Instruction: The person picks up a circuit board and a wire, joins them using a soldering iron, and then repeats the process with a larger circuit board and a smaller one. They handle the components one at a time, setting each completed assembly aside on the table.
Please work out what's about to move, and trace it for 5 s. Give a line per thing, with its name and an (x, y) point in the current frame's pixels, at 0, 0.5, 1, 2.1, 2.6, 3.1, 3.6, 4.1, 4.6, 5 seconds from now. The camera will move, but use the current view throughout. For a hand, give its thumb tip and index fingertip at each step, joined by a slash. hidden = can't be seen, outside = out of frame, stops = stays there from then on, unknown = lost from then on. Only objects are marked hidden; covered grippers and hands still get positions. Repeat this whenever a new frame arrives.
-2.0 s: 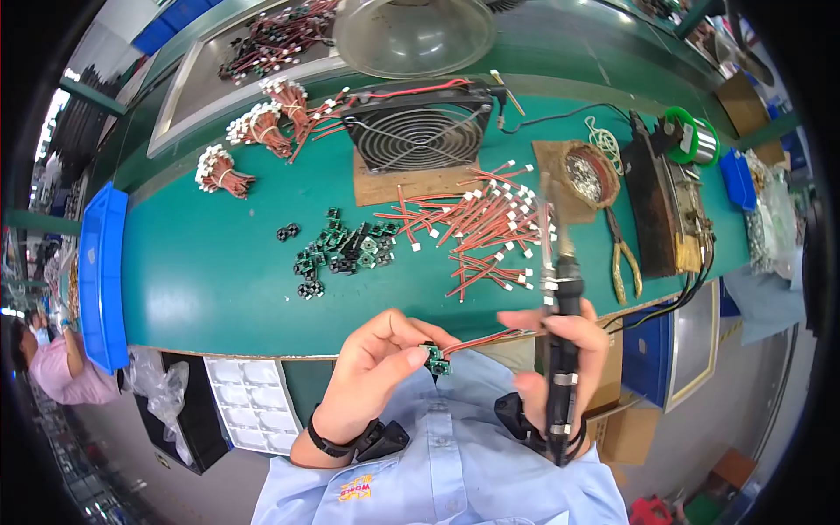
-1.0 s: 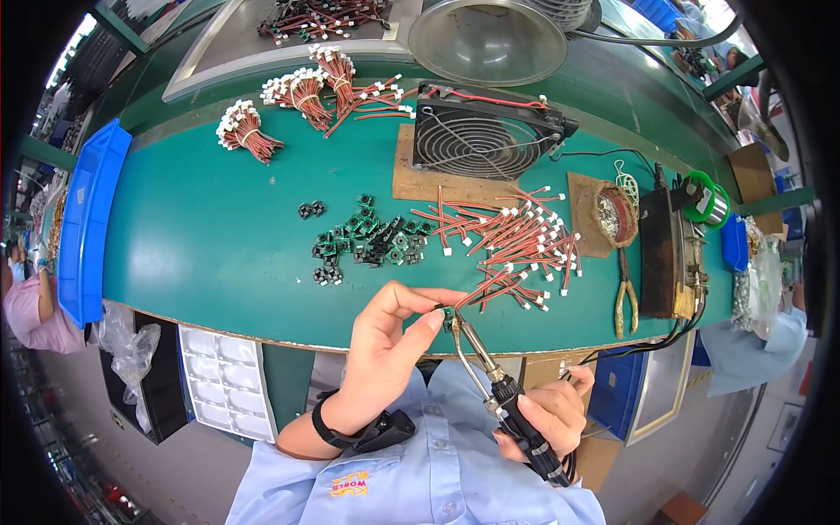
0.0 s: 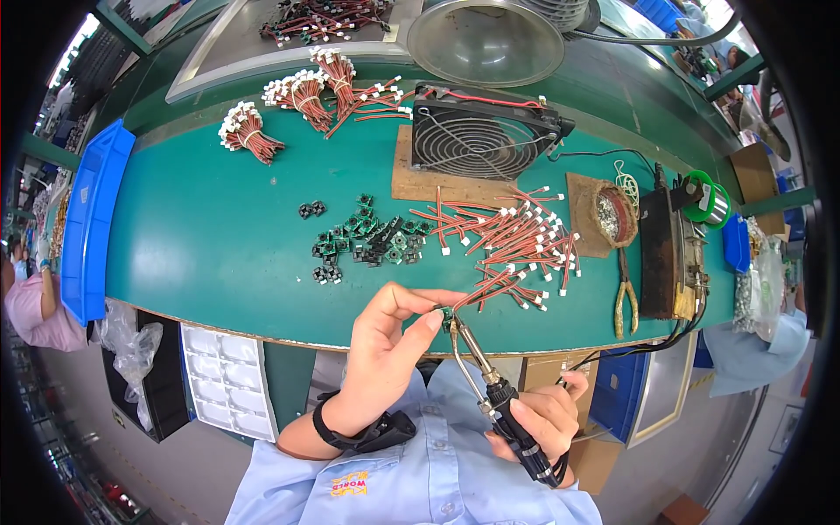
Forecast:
black soldering iron: (501, 398) (499, 398) (604, 293) (575, 287) (570, 325) (524, 326) (514, 336) (512, 338) stops
small green circuit board: (448, 318) (444, 318) (440, 332) (389, 340) (418, 356) (446, 363) (436, 373) (437, 376) (434, 377) (433, 382)
red-black wire with white plug: (482, 287) (475, 285) (491, 311) (441, 314) (465, 332) (475, 351) (460, 364) (459, 370) (455, 371) (451, 377)
red-black wire with white plug: hidden hidden hidden hidden (513, 376) (488, 379) (482, 394) (484, 399) stops
left hand: (438, 314)/(432, 314) (435, 317)/(427, 316) (420, 318)/(417, 322) (367, 328)/(371, 328) (400, 350)/(397, 341) (429, 346)/(435, 342) (434, 359)/(429, 352) (427, 361)/(433, 355) (421, 364)/(428, 357) (418, 368)/(423, 358)
right hand: (485, 430)/(507, 403) (485, 431)/(503, 407) (591, 292)/(614, 273) (519, 291)/(546, 292) (500, 375)/(560, 359) (465, 381)/(516, 347) (458, 397)/(505, 362) (453, 404)/(505, 370) (453, 403)/(503, 373) (453, 408)/(501, 377)

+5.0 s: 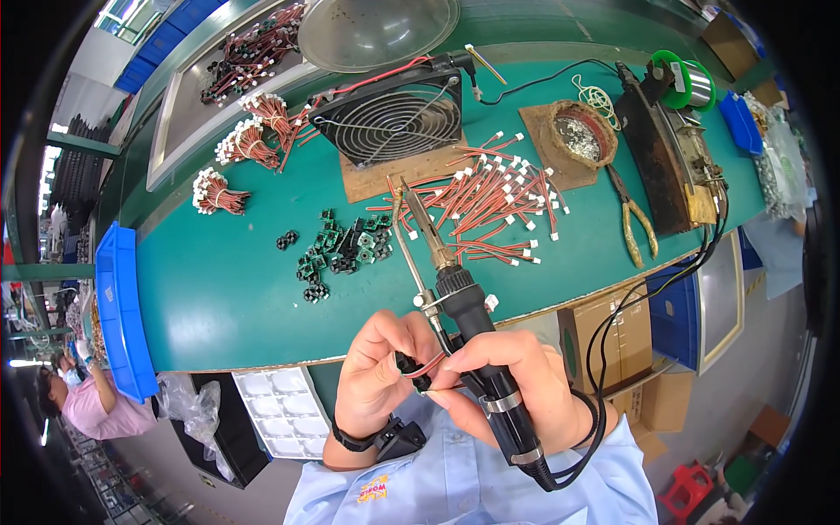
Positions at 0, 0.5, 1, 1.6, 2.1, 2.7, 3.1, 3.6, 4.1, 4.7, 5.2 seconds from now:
black soldering iron: (470, 315) (468, 315) (475, 310) (504, 288) (511, 271) (518, 366) (514, 372) (517, 373) (517, 371) (517, 375) (616, 226)
small green circuit board: (413, 371) (414, 372) (424, 368) (428, 362) (415, 340) (401, 299) (404, 301) (409, 303) (408, 302) (406, 305) (386, 319)
red-black wire with white plug: (432, 362) (432, 365) (439, 367) (458, 311) (436, 303) (410, 270) (409, 270) (413, 270) (412, 269) (412, 270) (414, 284)
red-black wire with white plug: (455, 386) (457, 386) (464, 379) hidden hidden (456, 274) (451, 272) (455, 273) (455, 273) (458, 273) (456, 307)
left hand: (390, 361)/(402, 349) (393, 362)/(403, 348) (402, 364)/(410, 347) (414, 370)/(416, 341) (409, 345)/(411, 337) (392, 301)/(392, 302) (400, 307)/(394, 308) (404, 310)/(399, 312) (403, 308)/(399, 310) (401, 310)/(398, 310) (365, 320)/(379, 318)
right hand: (435, 395)/(461, 356) (441, 395)/(461, 350) (450, 388)/(469, 345) (451, 370)/(484, 313) (458, 352)/(494, 285) (505, 416)/(526, 376) (508, 408)/(513, 388) (511, 415)/(522, 381) (513, 416)/(523, 379) (512, 422)/(527, 383) (605, 228)/(625, 198)

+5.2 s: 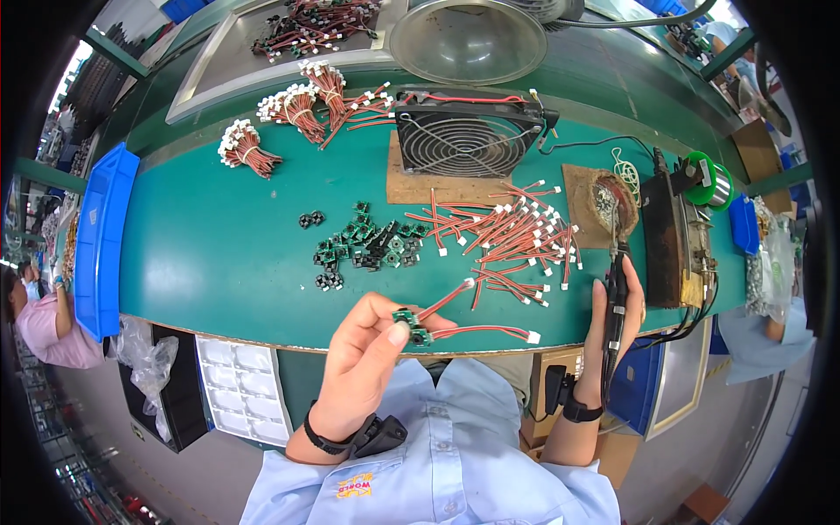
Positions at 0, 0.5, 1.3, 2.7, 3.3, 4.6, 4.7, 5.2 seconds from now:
black soldering iron: (616, 289) (539, 276) (523, 334) (557, 327) (577, 332) (567, 289) (600, 302) (623, 358)
small green circuit board: (412, 327) (221, 281) (228, 280) stops
red-black wire with white plug: (446, 299) (238, 252) stops
red-black wire with white plug: (483, 329) (252, 259) (246, 254) stops
long black circuit board: hidden hidden hidden (199, 356) (199, 356) (232, 351) (235, 343) (423, 289)
left hand: (395, 323)/(407, 324) (215, 287)/(220, 280) (449, 371)/(454, 358) (483, 371)/(481, 363) (455, 345)/(455, 332) (224, 373)/(214, 357) (221, 367)/(215, 354) (415, 295)/(416, 291)
right hand: (606, 289)/(630, 267) (510, 288)/(518, 279) (472, 374)/(489, 364) (518, 361)/(545, 347) (526, 362)/(564, 350) (544, 295)/(565, 279) (567, 301)/(591, 285) (603, 405)/(639, 351)

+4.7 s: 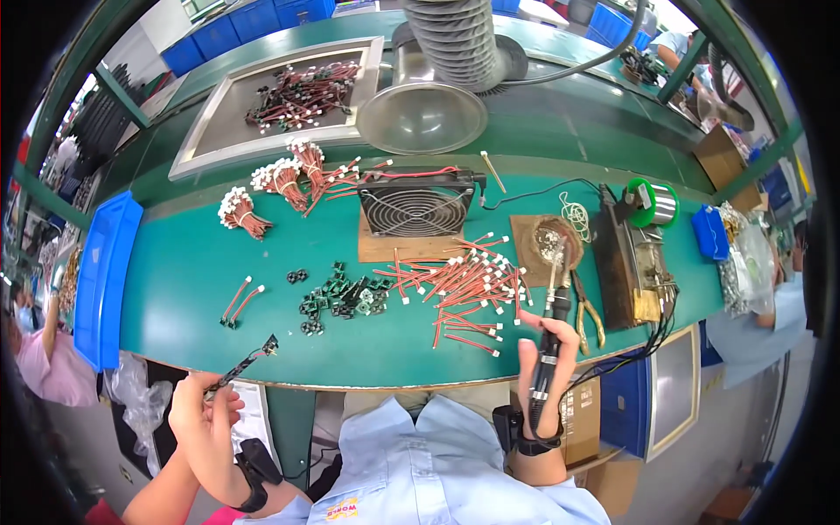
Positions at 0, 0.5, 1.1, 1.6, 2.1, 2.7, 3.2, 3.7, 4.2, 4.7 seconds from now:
black soldering iron: (553, 331) (574, 374) (473, 433) (470, 434) (468, 434) (469, 432) (467, 434) (558, 322) (559, 344) (513, 343)
long black circuit board: (236, 370) (388, 323) (388, 333) (391, 334) (391, 333) (396, 332) (394, 334) (378, 329) (217, 348) hidden
left hand: (222, 392)/(217, 380) (384, 331)/(385, 328) (389, 346)/(385, 349) (393, 351)/(387, 351) (393, 352)/(386, 352) (396, 348)/(391, 349) (394, 350)/(390, 351) (376, 343)/(372, 346) (210, 342)/(221, 331) (228, 357)/(232, 343)
right hand: (523, 334)/(542, 316) (557, 416)/(592, 368) (472, 467)/(480, 435) (470, 467)/(475, 439) (468, 466)/(473, 438) (469, 464)/(473, 437) (467, 465)/(472, 438) (548, 334)/(573, 309) (542, 344)/(566, 317) (486, 356)/(496, 344)

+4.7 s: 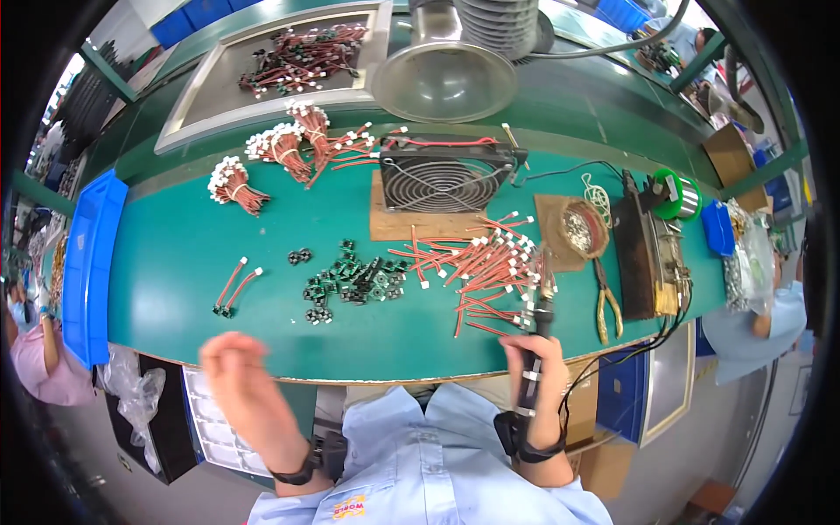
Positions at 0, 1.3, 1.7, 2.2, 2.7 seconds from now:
black soldering iron: (538, 335) (513, 364) (514, 352) (548, 367) (513, 356)
small green circuit board: (319, 315) (319, 315) (317, 323) (315, 332) (444, 402)
red-black wire with white plug: hidden (472, 387) (475, 392) (479, 398) (483, 405)
left hand: (227, 362)/(230, 345) (458, 396)/(460, 387) (380, 338)/(354, 322) (331, 338)/(320, 321) (431, 399)/(439, 382)
right hand: (508, 347)/(521, 336) (472, 397)/(485, 387) (471, 387)/(487, 377) (506, 394)/(532, 384) (472, 407)/(507, 379)

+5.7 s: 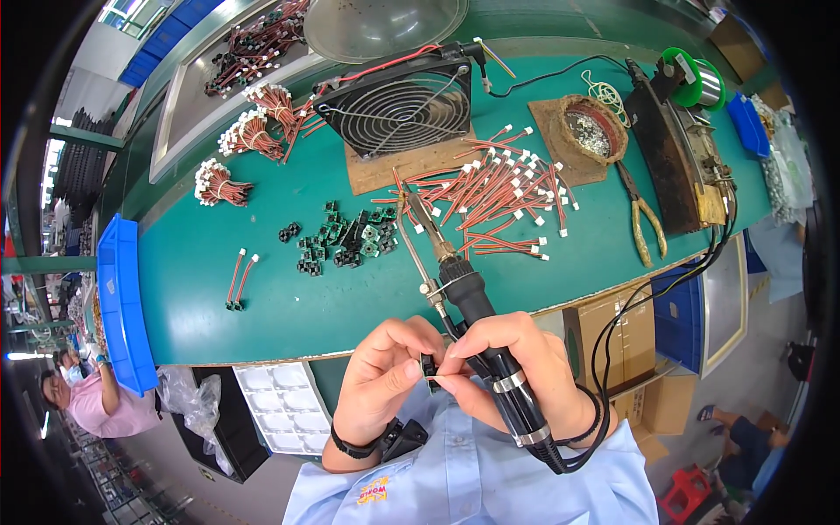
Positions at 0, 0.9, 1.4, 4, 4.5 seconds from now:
black soldering iron: (472, 304) (495, 283) (500, 265) (504, 367) (503, 369)
small green circuit board: hidden (437, 366) (436, 360) hidden (400, 302)
red-black wire with white plug: (462, 375) (463, 353) (471, 339) hidden (428, 257)
right hand: (445, 379)/(466, 344) (449, 368)/(478, 323) (449, 357)/(475, 304) (503, 405)/(504, 378) (500, 413)/(511, 380)

